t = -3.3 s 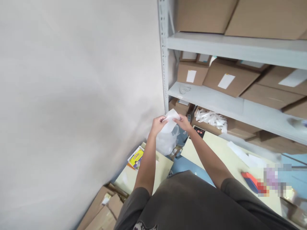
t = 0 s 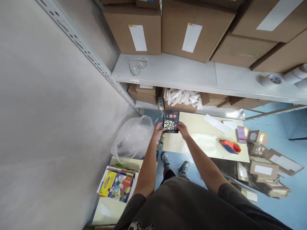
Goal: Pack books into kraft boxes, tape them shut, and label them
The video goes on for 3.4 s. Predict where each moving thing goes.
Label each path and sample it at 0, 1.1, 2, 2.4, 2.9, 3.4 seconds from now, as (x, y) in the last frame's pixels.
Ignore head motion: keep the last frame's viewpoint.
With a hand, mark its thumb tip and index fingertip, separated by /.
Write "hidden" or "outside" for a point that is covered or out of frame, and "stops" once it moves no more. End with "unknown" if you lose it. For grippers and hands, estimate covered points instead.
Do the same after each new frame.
white foam wrap sheet: (189, 142) (189, 142) (192, 141) (200, 141) (199, 141) (191, 137)
small black book: (171, 121) (175, 139) (178, 139) (194, 139) (190, 139) (184, 137)
left hand: (165, 128)/(164, 124) (172, 142)/(170, 141) (175, 144)/(174, 142) (196, 151)/(197, 144) (198, 154)/(197, 148) unknown
right hand: (176, 125)/(177, 122) (179, 149)/(177, 141) (182, 144)/(180, 138) (194, 141)/(192, 141) (193, 145)/(192, 141) (190, 140)/(187, 137)

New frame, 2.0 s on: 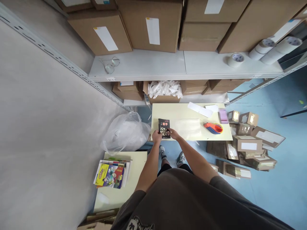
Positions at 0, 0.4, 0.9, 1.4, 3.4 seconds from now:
white foam wrap sheet: (178, 129) (185, 128) (186, 128) (177, 125) (156, 110)
small black book: (164, 128) (179, 126) (176, 127) (169, 126) (155, 110)
left hand: (161, 133)/(161, 132) (180, 136)/(181, 130) (184, 140)/(183, 134) unknown
right hand: (167, 132)/(166, 127) (178, 127)/(177, 128) (178, 132)/(177, 129) (173, 127)/(172, 126) (162, 112)/(162, 110)

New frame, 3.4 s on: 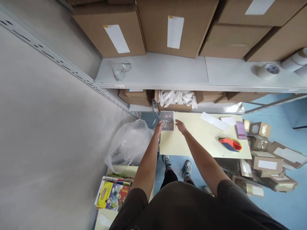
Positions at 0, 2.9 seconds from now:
left hand: (164, 123)/(162, 119) outside
right hand: (174, 122)/(173, 119) outside

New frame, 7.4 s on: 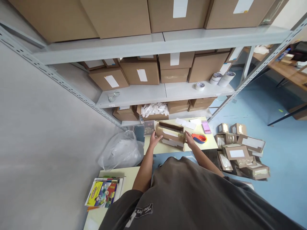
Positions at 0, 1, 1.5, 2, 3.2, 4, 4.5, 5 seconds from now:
left hand: (163, 135)/(157, 130) (162, 141)/(157, 134) (164, 144)/(163, 140) (163, 145)/(162, 144) (161, 140)/(155, 132) (161, 137)/(159, 132) (172, 138)/(165, 131) (173, 137)/(165, 132)
right hand: (184, 133)/(184, 131) (181, 129)/(181, 128) (182, 132)/(180, 126) (179, 132)/(180, 130) (178, 141)/(182, 129) (190, 132)/(193, 124) (199, 139)/(199, 135) (196, 136)/(197, 135)

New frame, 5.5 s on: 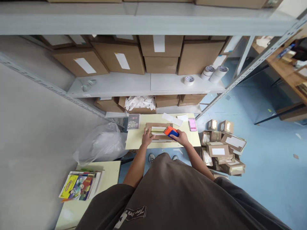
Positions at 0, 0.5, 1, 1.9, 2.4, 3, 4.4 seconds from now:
orange and blue tape dispenser: (172, 133) (162, 132) (161, 132) (166, 131) (166, 131) (173, 130) (183, 136)
left hand: (156, 135)/(150, 128) (151, 132)/(147, 127) (151, 129)/(151, 131) unknown
right hand: (171, 135)/(174, 134) (160, 134)/(165, 134) (159, 134)/(165, 134) (164, 132)/(170, 132) (164, 132)/(170, 132) (170, 132)/(177, 130) (180, 135)/(183, 135)

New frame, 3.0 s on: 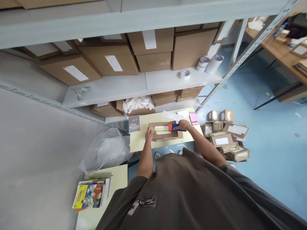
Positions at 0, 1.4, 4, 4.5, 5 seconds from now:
kraft cardboard box: (166, 131) (167, 131) (158, 124) (161, 125) (162, 125)
orange and blue tape dispenser: (176, 127) (186, 131) (192, 133) stops
right hand: (173, 129)/(179, 127) (183, 131)/(186, 130) (171, 129)/(170, 123) (174, 127)/(173, 122) (173, 126)/(170, 120)

